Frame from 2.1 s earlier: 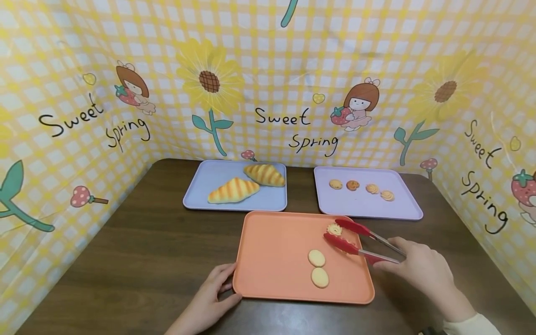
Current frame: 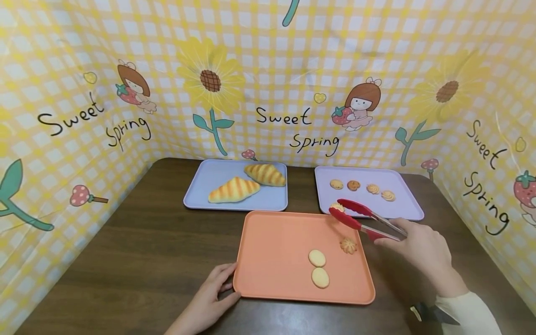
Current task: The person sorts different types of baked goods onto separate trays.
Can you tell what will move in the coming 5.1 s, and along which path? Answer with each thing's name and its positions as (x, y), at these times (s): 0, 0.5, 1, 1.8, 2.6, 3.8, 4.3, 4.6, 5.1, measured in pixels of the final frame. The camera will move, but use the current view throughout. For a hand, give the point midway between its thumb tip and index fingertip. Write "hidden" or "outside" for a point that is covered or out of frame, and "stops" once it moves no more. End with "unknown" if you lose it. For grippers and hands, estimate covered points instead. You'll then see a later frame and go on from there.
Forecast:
red-tipped metal tongs: (366, 221) (365, 211) (362, 206) (363, 205) (363, 205) (368, 229) (371, 242) (375, 251) (380, 253)
small yellow swirl cookie: (338, 207) (338, 200) stops
right hand: (369, 231) (367, 222) (365, 217) (365, 215) (367, 217) (371, 239) (379, 251) (383, 259) (388, 260)

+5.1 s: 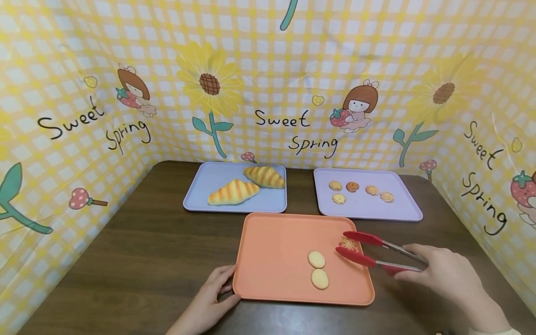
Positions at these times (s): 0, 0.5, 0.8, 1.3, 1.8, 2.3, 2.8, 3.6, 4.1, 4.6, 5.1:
red-tipped metal tongs: (379, 254) (379, 253) (380, 254) (376, 245) (372, 232) (372, 223) (374, 214) (378, 207) (379, 206) (380, 206) (374, 213)
ridged flower-shaped cookie: (348, 246) (347, 246) (347, 245) (343, 235) (342, 221) (343, 210) (350, 201) (357, 196) stops
right hand: (387, 260) (388, 261) (388, 262) (383, 254) (377, 243) (376, 233) (377, 226) (380, 220) (381, 219) (382, 219) (376, 223)

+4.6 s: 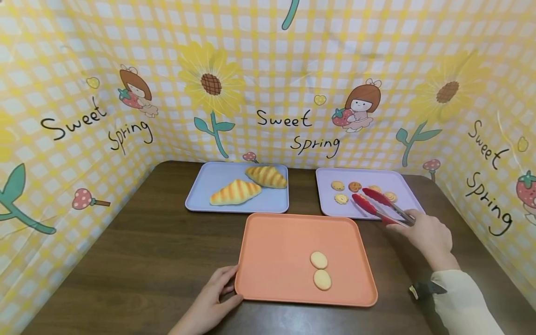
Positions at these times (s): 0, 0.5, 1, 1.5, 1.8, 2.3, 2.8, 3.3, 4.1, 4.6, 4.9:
red-tipped metal tongs: (383, 207) (377, 213) (365, 224) (354, 237) (349, 249) (351, 261) (352, 263) (352, 265) (358, 264) (356, 258) (357, 249)
pale oval biscuit: (318, 260) (318, 260) (318, 260) (318, 260) (318, 260) (318, 260) (318, 260) (318, 259) (321, 259) (320, 252) (322, 242)
right hand: (385, 219) (379, 224) (368, 234) (359, 247) (356, 258) (358, 268) (359, 270) (358, 271) (363, 271) (364, 264) (366, 255)

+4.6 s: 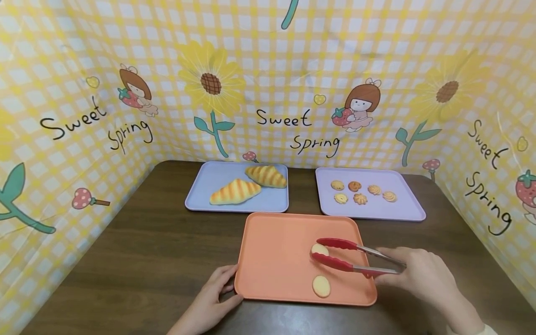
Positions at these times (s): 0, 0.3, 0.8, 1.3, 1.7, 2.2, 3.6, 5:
red-tipped metal tongs: (356, 258) (357, 249) (362, 237) (371, 226) (380, 219) (388, 216) (401, 215) (367, 238)
pale oval biscuit: (320, 251) (322, 242) (328, 227) (340, 215) (350, 207) (360, 204) (376, 200) (376, 202)
right hand: (364, 263) (366, 255) (369, 244) (376, 233) (383, 227) (392, 226) (405, 224) (375, 246)

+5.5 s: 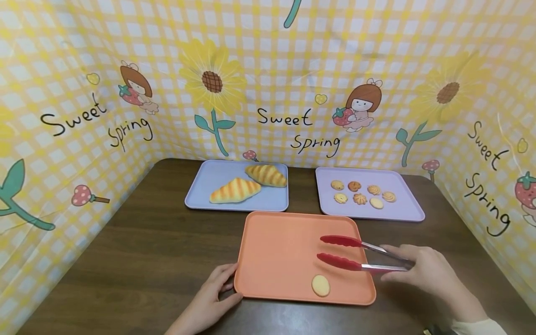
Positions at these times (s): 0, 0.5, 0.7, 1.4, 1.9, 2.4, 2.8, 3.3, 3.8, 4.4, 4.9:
red-tipped metal tongs: (363, 256) (360, 274) (361, 278) (357, 279) (357, 282) (357, 280) (357, 274) (358, 274) (360, 275) (359, 262) (359, 242)
pale oval biscuit: (320, 285) (320, 285) (320, 285) (319, 282) (319, 282) (320, 280) (321, 272) (321, 272) (322, 274) (320, 259) (323, 236)
right hand: (370, 261) (366, 276) (366, 280) (363, 280) (362, 283) (362, 283) (363, 278) (364, 278) (366, 279) (366, 267) (366, 250)

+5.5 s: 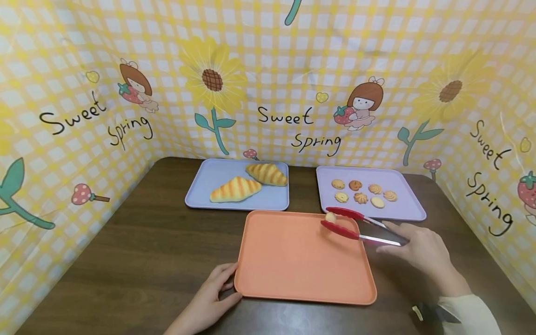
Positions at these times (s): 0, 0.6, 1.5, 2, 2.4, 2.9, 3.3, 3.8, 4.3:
red-tipped metal tongs: (363, 227) (368, 213) (382, 199) (393, 192) (398, 187) (397, 189) (397, 190) (398, 187) (399, 198)
pale oval biscuit: (330, 218) (339, 201) (359, 185) (374, 177) (382, 173) (382, 176) stops
right hand: (371, 235) (373, 222) (385, 209) (394, 200) (397, 196) (398, 198) (398, 198) (399, 197) (403, 210)

